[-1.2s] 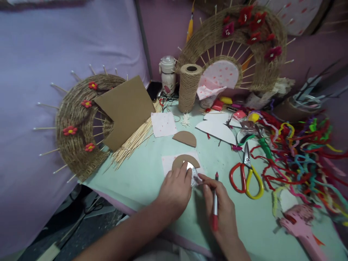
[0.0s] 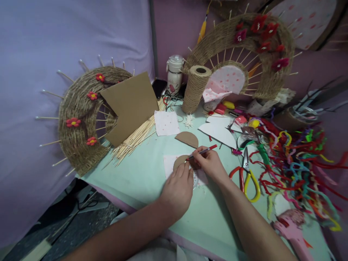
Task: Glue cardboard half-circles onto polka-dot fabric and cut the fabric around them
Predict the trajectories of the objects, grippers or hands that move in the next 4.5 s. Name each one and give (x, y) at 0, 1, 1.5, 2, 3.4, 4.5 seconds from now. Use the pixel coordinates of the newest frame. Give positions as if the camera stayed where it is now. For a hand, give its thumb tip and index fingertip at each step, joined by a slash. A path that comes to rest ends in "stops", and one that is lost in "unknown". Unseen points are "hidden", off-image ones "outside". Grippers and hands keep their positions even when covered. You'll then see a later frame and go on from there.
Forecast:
red marker pen: (201, 152) (203, 154) (208, 155) (216, 162) (225, 162) (226, 170)
clear plastic protractor: (195, 176) (193, 176) (193, 175) (193, 175) (187, 190) (198, 199)
left hand: (188, 181)/(190, 170) (187, 181)/(189, 168) (186, 181)/(190, 168) (186, 181)/(191, 168) (181, 203)/(190, 193) (192, 209)/(190, 198)
right hand: (193, 152)/(195, 155) (194, 153)/(197, 157) (199, 154)/(201, 158) (207, 162)/(208, 166) (214, 157)/(209, 158) (212, 170)/(212, 166)

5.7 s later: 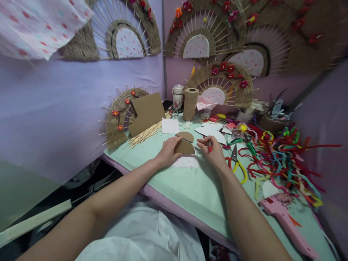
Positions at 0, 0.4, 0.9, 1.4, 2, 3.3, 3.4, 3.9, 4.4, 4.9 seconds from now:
red marker pen: (210, 147) (208, 145) (208, 145) (206, 146) (219, 146) (219, 160) (215, 161) (214, 154) stops
clear plastic protractor: (188, 142) (187, 149) (187, 149) (186, 150) (205, 146) stops
brown cardboard half-circle: (185, 148) (186, 144) (186, 144) (185, 145) (183, 151) (183, 155) (183, 155) (182, 154) stops
left hand: (180, 154)/(184, 138) (179, 147)/(175, 131) (176, 144)/(172, 132) (176, 143)/(171, 132) (174, 148)/(172, 139) (181, 146)/(182, 142) (182, 144)/(183, 141) (175, 143)/(180, 141) (175, 144)/(180, 141) (177, 140)/(180, 138)
right hand: (198, 143)/(205, 143) (196, 144)/(203, 144) (195, 145)/(202, 144) (196, 144)/(201, 145) (210, 140)/(216, 140) (221, 163)/(215, 162) (221, 160)/(214, 157) (182, 158)/(183, 146) (184, 158)/(184, 147) (198, 145)/(202, 136)

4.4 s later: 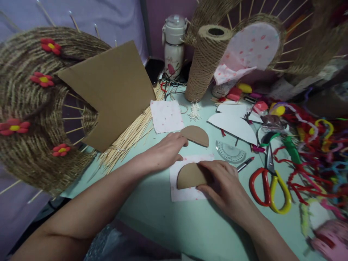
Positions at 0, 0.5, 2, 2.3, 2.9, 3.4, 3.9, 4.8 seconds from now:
brown cardboard half-circle: (194, 175) (194, 175) (208, 172) (223, 185) outside outside (202, 176) (187, 224)
pink hot glue gun: (332, 244) (332, 244) (341, 253) outside outside outside outside (268, 207)
left hand: (181, 156)/(188, 148) (186, 152)/(188, 145) (201, 179)/(208, 162) (222, 190)/(225, 167) outside outside (195, 160)/(209, 163) (174, 219)/(196, 186)
right hand: (201, 183)/(199, 165) (232, 172)/(240, 155) outside/(345, 255) outside outside outside outside/(241, 245) (232, 211)/(226, 196)

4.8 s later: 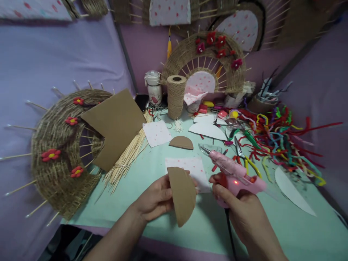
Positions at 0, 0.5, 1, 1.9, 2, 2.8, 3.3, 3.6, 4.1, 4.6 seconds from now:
brown cardboard half-circle: (183, 194) (186, 204) (181, 184) (185, 190) (185, 191) (185, 191) (186, 190) (185, 189) (184, 188) (180, 181)
pink hot glue gun: (235, 175) (248, 173) (240, 183) (225, 203) (224, 202) (228, 196) (230, 200) (231, 201) (232, 202) (232, 208)
left hand: (173, 193)/(186, 174) (179, 208)/(192, 182) (177, 186)/(182, 170) (185, 203)/(187, 176) (185, 204)/(187, 177) (185, 204)/(188, 175) (184, 202)/(186, 174) (185, 203)/(187, 175) (184, 198)/(185, 173) (182, 192)/(181, 169)
right hand: (213, 184)/(211, 179) (223, 180)/(228, 184) unknown

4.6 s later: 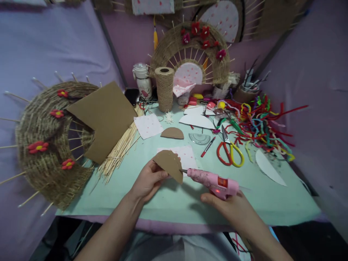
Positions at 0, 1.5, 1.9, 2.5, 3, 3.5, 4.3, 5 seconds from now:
brown cardboard half-circle: (170, 164) (174, 169) (174, 171) (172, 168) (174, 168) (172, 164) (183, 158) (182, 159)
pink hot glue gun: (215, 183) (214, 182) (213, 181) (216, 186) (213, 180) (223, 181) (274, 187) (265, 184)
left hand: (171, 172)/(171, 154) (176, 179)/(172, 157) (176, 182)/(174, 159) (173, 178)/(171, 156) (174, 177)/(174, 157) (172, 169)/(170, 153) (181, 165)/(180, 146) (181, 166)/(180, 145)
right hand: (200, 194)/(192, 173) (199, 194)/(193, 185) (196, 191)/(187, 176) (200, 196)/(190, 181) (200, 189)/(190, 170) (211, 189)/(198, 173) (257, 185)/(245, 169) (248, 185)/(237, 168)

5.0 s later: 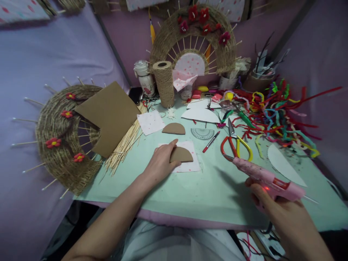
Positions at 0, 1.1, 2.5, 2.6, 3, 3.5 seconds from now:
pink hot glue gun: (269, 181) (266, 183) (262, 180) (261, 178) (257, 179) (257, 180)
left hand: (179, 161)/(179, 140) (180, 165)/(178, 143) (172, 152)/(168, 139) (174, 153)/(170, 141) (175, 156)/(172, 146) (174, 156)/(175, 149)
right hand: (249, 182)/(238, 164) (247, 184)/(237, 164) (249, 180)/(244, 187) (246, 179)/(242, 187) (244, 179)/(239, 186) (242, 180)/(239, 187)

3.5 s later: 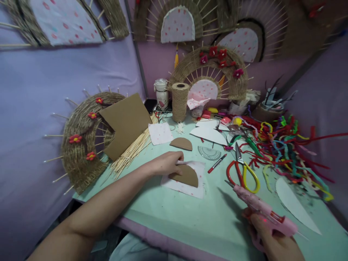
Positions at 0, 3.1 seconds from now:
brown cardboard half-circle: (184, 175) (195, 133)
white polka-dot fabric piece: (184, 178) (195, 136)
white polka-dot fabric piece: (160, 133) (184, 188)
left hand: (180, 171)/(181, 163) (199, 216)/(194, 178)
right hand: (249, 211)/(245, 219) (248, 216)/(239, 210)

